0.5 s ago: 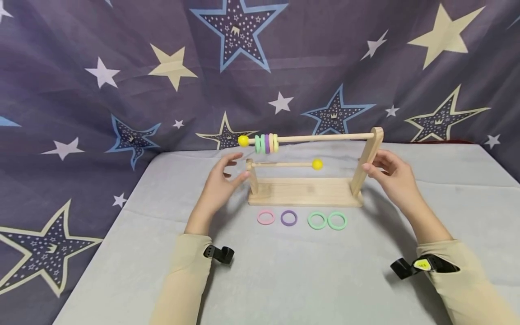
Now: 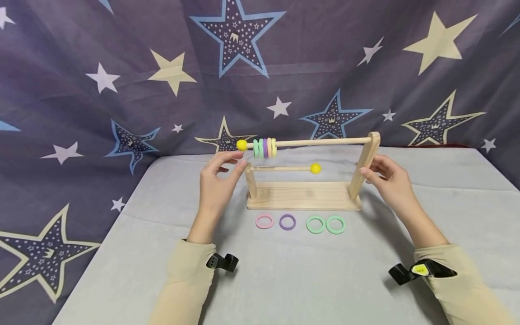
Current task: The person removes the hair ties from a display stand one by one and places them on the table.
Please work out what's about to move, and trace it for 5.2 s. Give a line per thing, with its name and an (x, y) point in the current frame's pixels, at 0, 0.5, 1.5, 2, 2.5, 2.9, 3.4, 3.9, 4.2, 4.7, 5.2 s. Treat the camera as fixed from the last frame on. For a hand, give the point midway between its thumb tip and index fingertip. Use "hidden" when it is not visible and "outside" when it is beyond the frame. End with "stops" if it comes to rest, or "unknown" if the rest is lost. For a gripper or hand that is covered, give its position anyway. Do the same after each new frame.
green hair tie: (256, 148) (256, 148) (251, 147) (244, 145) (240, 144) (238, 142) (232, 146) (231, 163) (234, 171) (245, 191) (257, 213)
left hand: (239, 157) (249, 157) (246, 154) (238, 150) (230, 147) (227, 144) (221, 147) (222, 166) (224, 177) (234, 195) (247, 218)

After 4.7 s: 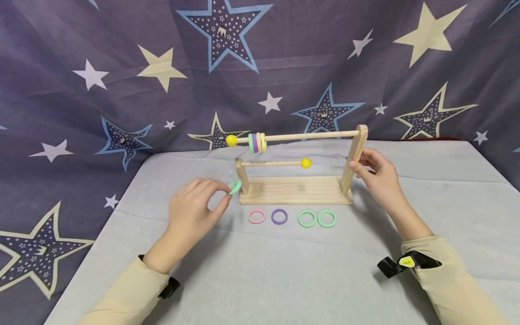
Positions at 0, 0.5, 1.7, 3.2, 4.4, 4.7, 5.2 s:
green hair tie: (235, 187) (247, 209) (258, 235) stops
green hair tie: (250, 143) (250, 143) (250, 143) (250, 143) (247, 142) (239, 143) (233, 143)
left hand: (224, 192) (237, 214) (251, 240) (245, 153) (242, 148) (235, 148) (224, 147)

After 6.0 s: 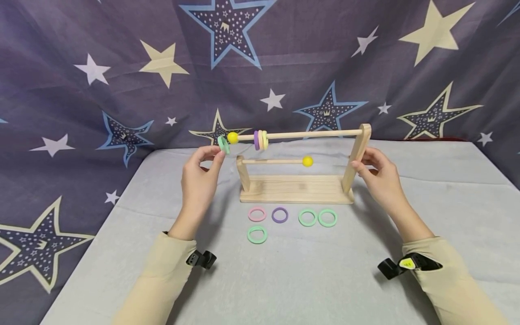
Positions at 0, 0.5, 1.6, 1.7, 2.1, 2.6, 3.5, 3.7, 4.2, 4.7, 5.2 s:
green hair tie: (223, 145) (228, 166) (274, 208) (277, 212) (283, 226) (284, 235) stops
left hand: (217, 150) (222, 172) (265, 215) (267, 218) (275, 231) (277, 237) (273, 227) (268, 209) (254, 171) (246, 153) (251, 148)

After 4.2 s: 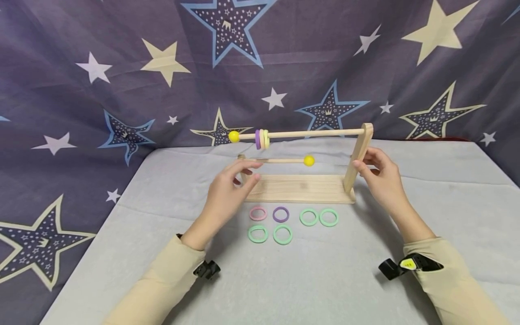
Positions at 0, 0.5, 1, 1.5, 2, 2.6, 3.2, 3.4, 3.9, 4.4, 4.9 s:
purple hair tie: (258, 139) (258, 139) (258, 139) (258, 138) (253, 139) (238, 137) (230, 138) (229, 139) (231, 149) (246, 163) (267, 175)
left hand: (255, 170) (247, 152) (253, 147) (255, 146) (248, 145) (233, 144) (225, 145) (224, 147) (225, 156) (239, 169) (261, 182)

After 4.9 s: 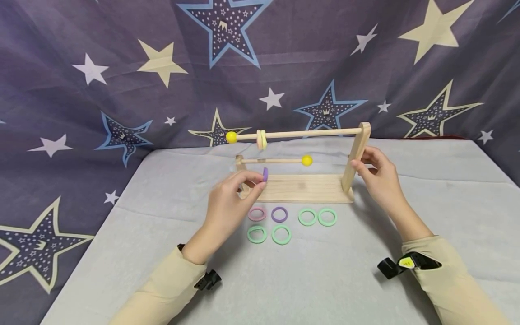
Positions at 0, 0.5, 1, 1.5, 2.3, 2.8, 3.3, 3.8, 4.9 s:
purple hair tie: (265, 175) (289, 189) (303, 204) (308, 221) (309, 234) stops
left hand: (259, 182) (282, 196) (295, 210) (300, 225) (299, 235) (298, 237) (291, 224) (273, 195) (251, 148)

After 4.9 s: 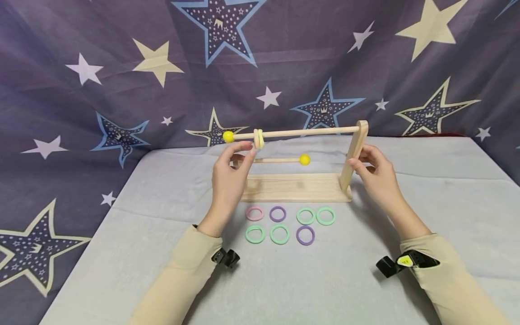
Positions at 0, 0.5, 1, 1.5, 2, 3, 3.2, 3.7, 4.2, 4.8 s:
peach hair tie: (256, 138) (257, 138) (256, 139) (251, 139) (242, 138) (222, 138) (219, 140) (218, 139) (243, 148) (273, 166)
left hand: (248, 147) (254, 146) (254, 148) (245, 146) (236, 145) (218, 146) (215, 147) (214, 147) (237, 158) (264, 174)

